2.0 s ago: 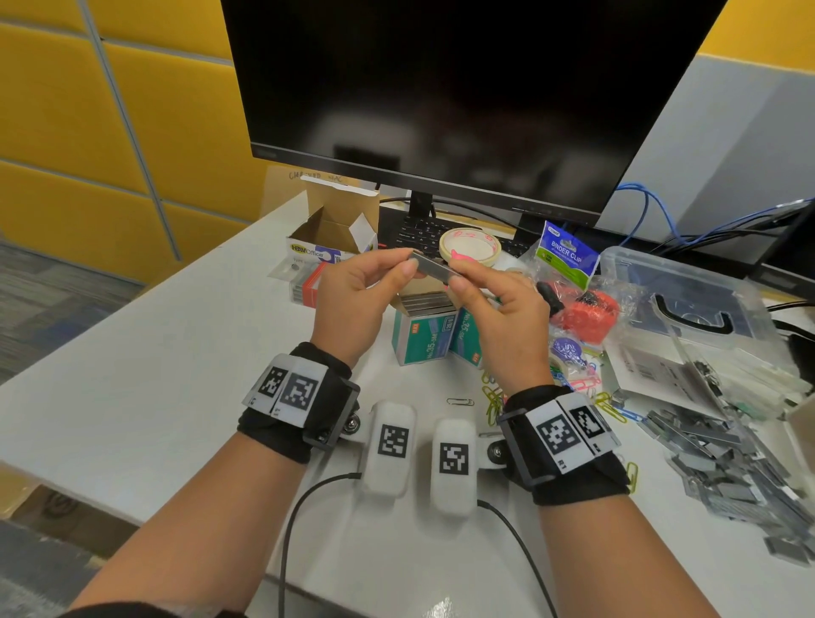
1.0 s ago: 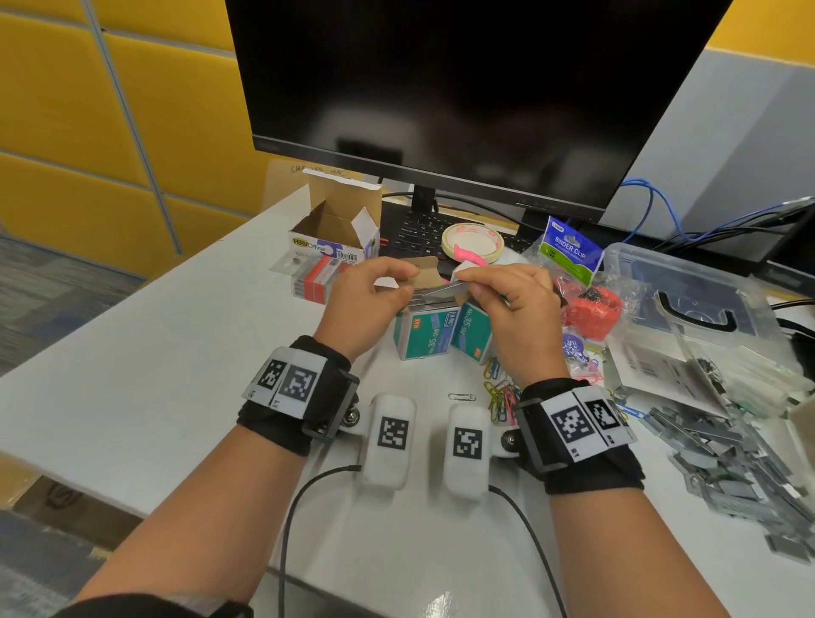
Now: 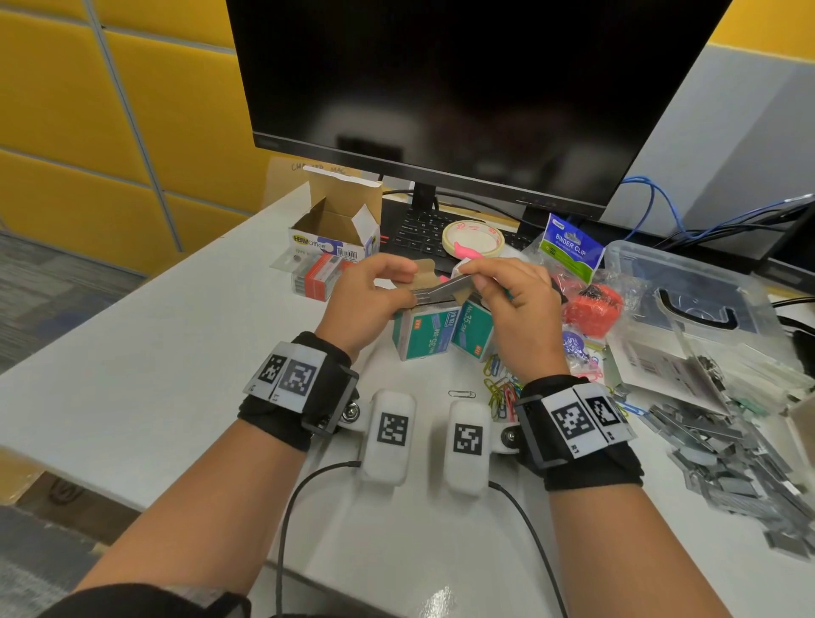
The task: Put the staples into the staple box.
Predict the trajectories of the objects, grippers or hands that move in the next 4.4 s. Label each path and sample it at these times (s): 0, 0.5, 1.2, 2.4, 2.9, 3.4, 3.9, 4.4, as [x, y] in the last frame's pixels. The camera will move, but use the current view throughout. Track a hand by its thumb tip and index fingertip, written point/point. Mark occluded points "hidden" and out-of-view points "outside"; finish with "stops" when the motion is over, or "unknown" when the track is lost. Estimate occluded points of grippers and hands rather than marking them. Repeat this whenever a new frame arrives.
strip of metal staples: [442, 291] [441, 294] [467, 274] [433, 298] [429, 300] hidden hidden hidden
left hand: [407, 287]/[416, 267] [408, 287]/[415, 265] [421, 294]/[419, 286] [415, 287]/[415, 277] [414, 277]/[411, 272] [373, 253]/[386, 255] [410, 278]/[399, 254] [415, 289]/[402, 241]
right hand: [478, 273]/[459, 265] [472, 277]/[452, 272] [500, 264]/[481, 253] [452, 289]/[443, 274] [443, 305]/[439, 302] [465, 274]/[464, 242] [443, 289]/[469, 237] [445, 297]/[459, 238]

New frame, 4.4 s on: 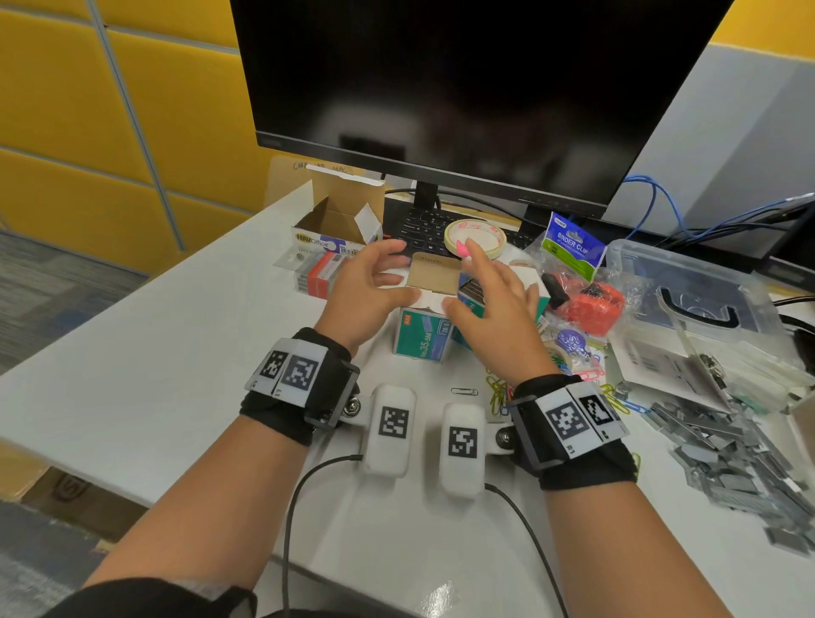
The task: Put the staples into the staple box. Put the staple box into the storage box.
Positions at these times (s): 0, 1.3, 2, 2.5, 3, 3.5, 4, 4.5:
teal and white staple box: [424, 326] [424, 326] [424, 326] [510, 249] outside outside outside outside
left hand: [417, 287]/[405, 239] [415, 287]/[418, 267] [410, 351]/[408, 317] [484, 272]/[489, 237] outside outside outside outside
right hand: [447, 295]/[461, 236] [439, 300]/[439, 300] [439, 312]/[443, 312] [539, 230]/[546, 235] outside outside outside outside

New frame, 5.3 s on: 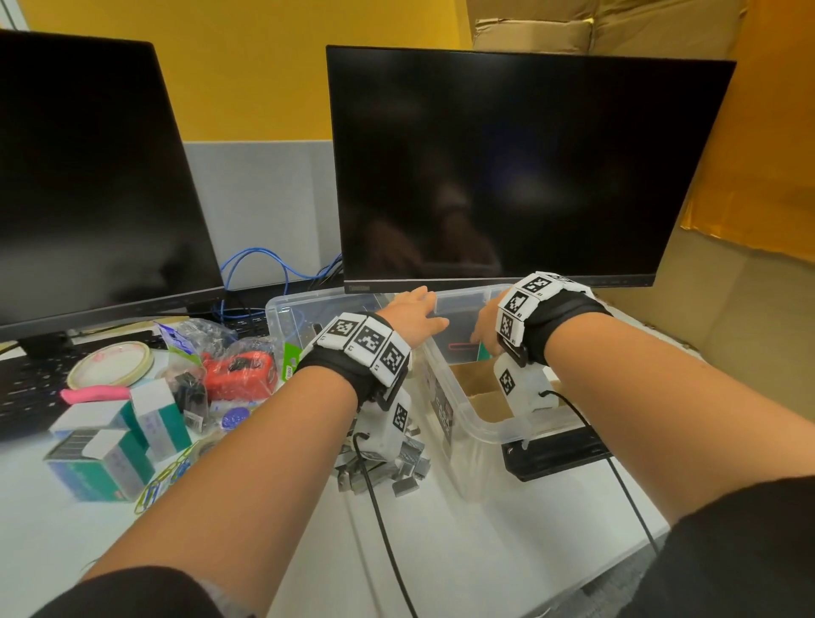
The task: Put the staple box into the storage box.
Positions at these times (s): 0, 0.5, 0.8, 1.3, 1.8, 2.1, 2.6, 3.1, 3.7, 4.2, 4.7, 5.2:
teal and white staple box with torn top: [99, 464] [99, 464] [99, 464] [93, 461] [106, 444] [196, 337] [439, 265] [467, 331] [470, 339] [472, 345] [476, 347] [470, 351]
left hand: [442, 321]/[434, 303] [275, 315]/[281, 305] [59, 406]/[91, 380] [53, 493]/[59, 476] [48, 452]/[56, 443] [166, 349]/[175, 348] [415, 278]/[419, 257] [431, 301]/[422, 287] [425, 302]/[417, 303] [426, 302]/[421, 302] [428, 303]/[423, 295] [427, 303]/[423, 293]
right hand: [496, 352]/[484, 336] [378, 265]/[377, 266] [183, 356]/[167, 365] [82, 480]/[91, 440] [86, 440]/[85, 406] [189, 321]/[201, 291] [438, 246]/[440, 244] [444, 322]/[457, 320] [462, 351]/[475, 340] [490, 346]/[463, 328] [486, 351]/[469, 338] [478, 350]/[468, 338]

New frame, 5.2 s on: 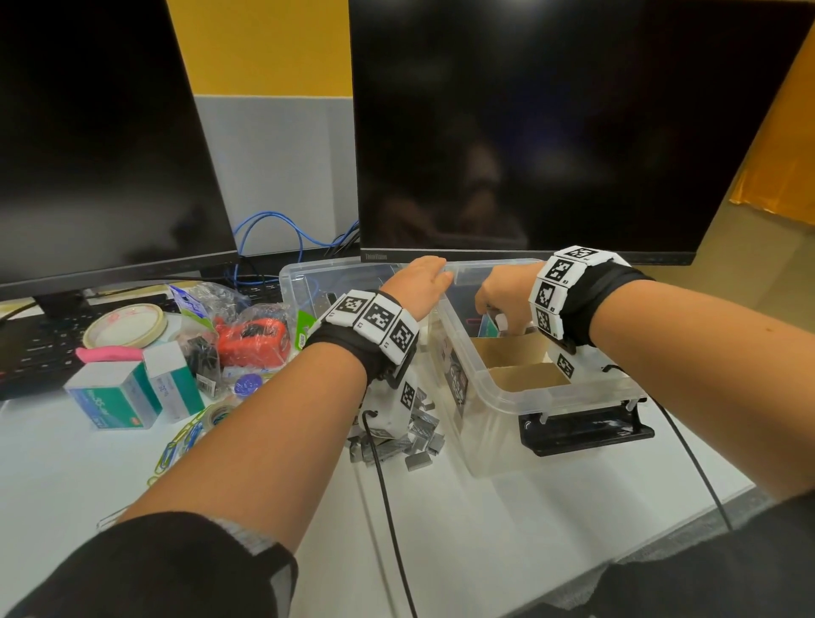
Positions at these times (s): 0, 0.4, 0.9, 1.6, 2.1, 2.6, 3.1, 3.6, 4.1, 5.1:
teal and white staple box: [113, 394] [113, 394] [113, 394] [113, 394] [113, 394] [81, 407] [76, 405] [135, 265] [423, 221] [492, 325]
left hand: [448, 273]/[443, 264] [445, 274]/[440, 274] [442, 276]/[438, 275] [431, 250]/[419, 237] [119, 318]/[127, 293] [90, 410]/[102, 365] [83, 431]/[86, 399] [184, 302]/[165, 269] [423, 251]/[402, 203] [459, 293]/[451, 279]
right hand: [498, 326]/[489, 313] [494, 322]/[478, 313] [488, 321]/[487, 314] [494, 263]/[465, 262] [212, 277]/[187, 283] [113, 406]/[93, 367] [106, 388]/[85, 333] [171, 252]/[181, 228] [423, 192]/[418, 198] [465, 322]/[463, 318]

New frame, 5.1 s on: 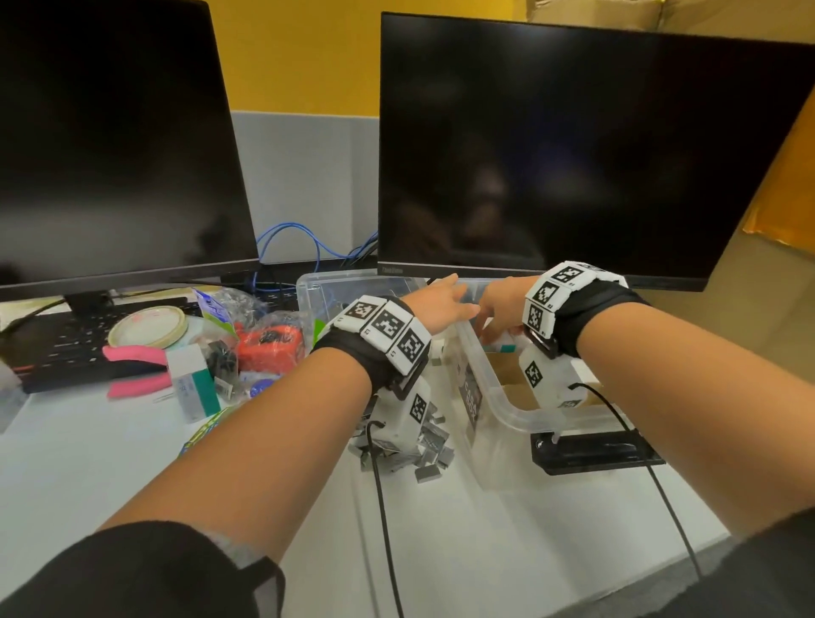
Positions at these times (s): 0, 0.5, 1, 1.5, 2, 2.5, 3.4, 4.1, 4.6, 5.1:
teal and white staple box: [192, 382] [192, 382] [192, 382] [192, 382] [192, 382] [192, 382] [192, 382] hidden hidden [251, 223]
clear plastic storage box: [541, 392] [541, 392] [563, 395] [562, 417] [532, 407] [540, 426] [526, 413] [516, 411] stops
left hand: [474, 309]/[466, 295] [478, 305]/[466, 287] [509, 307]/[507, 293] [459, 317]/[471, 299] [432, 310]/[433, 292] [448, 324]/[442, 318] [373, 306]/[375, 298] [146, 319]/[111, 311] [206, 357]/[194, 353] [268, 238]/[239, 185]
right hand: [478, 338]/[475, 334] [477, 330]/[476, 321] [496, 316]/[488, 312] [471, 333]/[473, 331] [447, 341]/[438, 328] [481, 315]/[483, 299] [467, 311]/[479, 299] [464, 313]/[473, 299] [463, 318]/[473, 300] [467, 288]/[455, 272]

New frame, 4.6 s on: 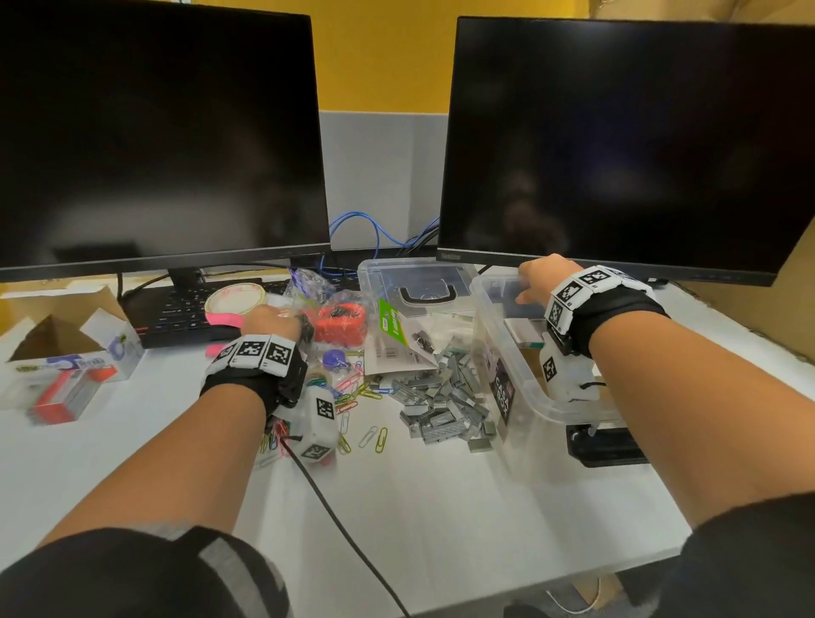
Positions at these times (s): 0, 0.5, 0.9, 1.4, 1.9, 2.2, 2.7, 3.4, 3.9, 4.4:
teal and white staple box: hidden [344, 204] [489, 204] [528, 266] [515, 300] [513, 310] [527, 325] [528, 331] [530, 339] hidden
left hand: [289, 326]/[277, 322] [353, 219]/[330, 173] [502, 191]/[466, 143] [483, 249]/[480, 225] [485, 287]/[475, 272] [486, 288]/[475, 272] [481, 290]/[473, 285] [482, 289]/[475, 273] [482, 288]/[478, 279] [488, 289]/[461, 271]
right hand: [519, 301]/[528, 285] [525, 272]/[513, 258] [485, 243]/[481, 189] [520, 282]/[510, 238] [511, 316]/[501, 283] [507, 330]/[500, 289] [503, 338]/[497, 319] [497, 327]/[489, 300] [501, 340]/[490, 317] [495, 293]/[483, 279]

